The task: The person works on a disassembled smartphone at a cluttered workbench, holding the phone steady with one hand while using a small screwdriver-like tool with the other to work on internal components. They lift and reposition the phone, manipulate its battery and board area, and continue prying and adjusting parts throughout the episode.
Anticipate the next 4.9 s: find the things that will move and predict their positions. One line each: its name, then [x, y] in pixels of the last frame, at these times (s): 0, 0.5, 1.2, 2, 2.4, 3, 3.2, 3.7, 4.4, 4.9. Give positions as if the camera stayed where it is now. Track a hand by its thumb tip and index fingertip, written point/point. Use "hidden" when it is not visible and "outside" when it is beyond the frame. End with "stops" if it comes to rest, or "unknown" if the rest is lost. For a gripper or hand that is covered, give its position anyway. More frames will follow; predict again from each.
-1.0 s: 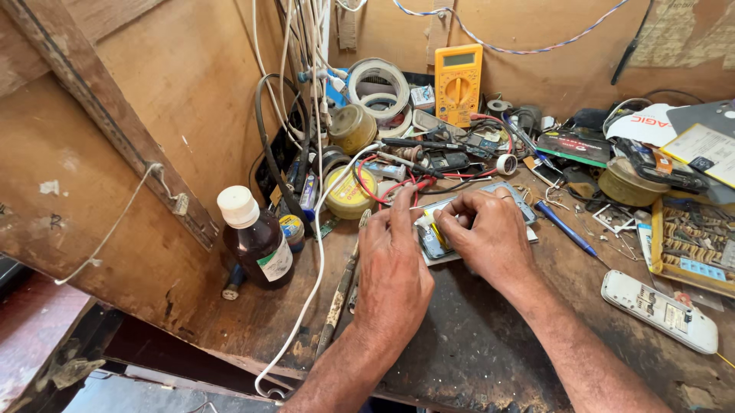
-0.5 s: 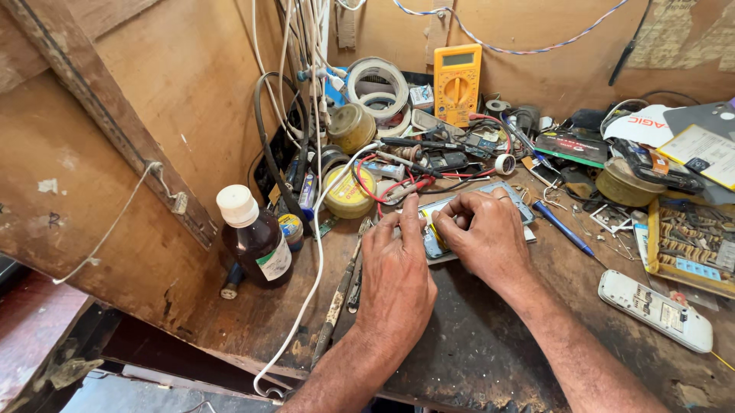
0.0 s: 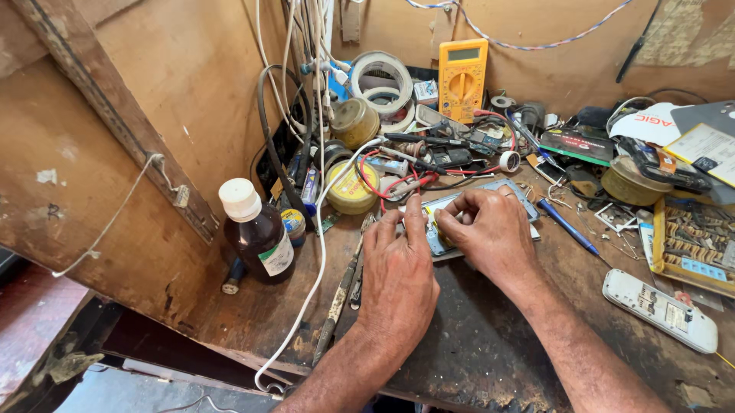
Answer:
left hand: [411, 262]/[413, 196] [408, 260]/[411, 198] [410, 259]/[411, 198] [404, 258]/[398, 190] [406, 257]/[404, 195] [407, 261]/[410, 200] [408, 258]/[410, 200] [404, 248]/[403, 197] [468, 244]/[451, 179] [461, 248]/[445, 180]
right hand: [441, 216]/[453, 220] [449, 213]/[474, 204] [454, 229]/[443, 211] [457, 225]/[445, 210] [457, 225]/[445, 211] [458, 228]/[450, 214] [461, 218]/[455, 202] [509, 184]/[506, 170] [553, 173]/[565, 166] [554, 176]/[567, 170]

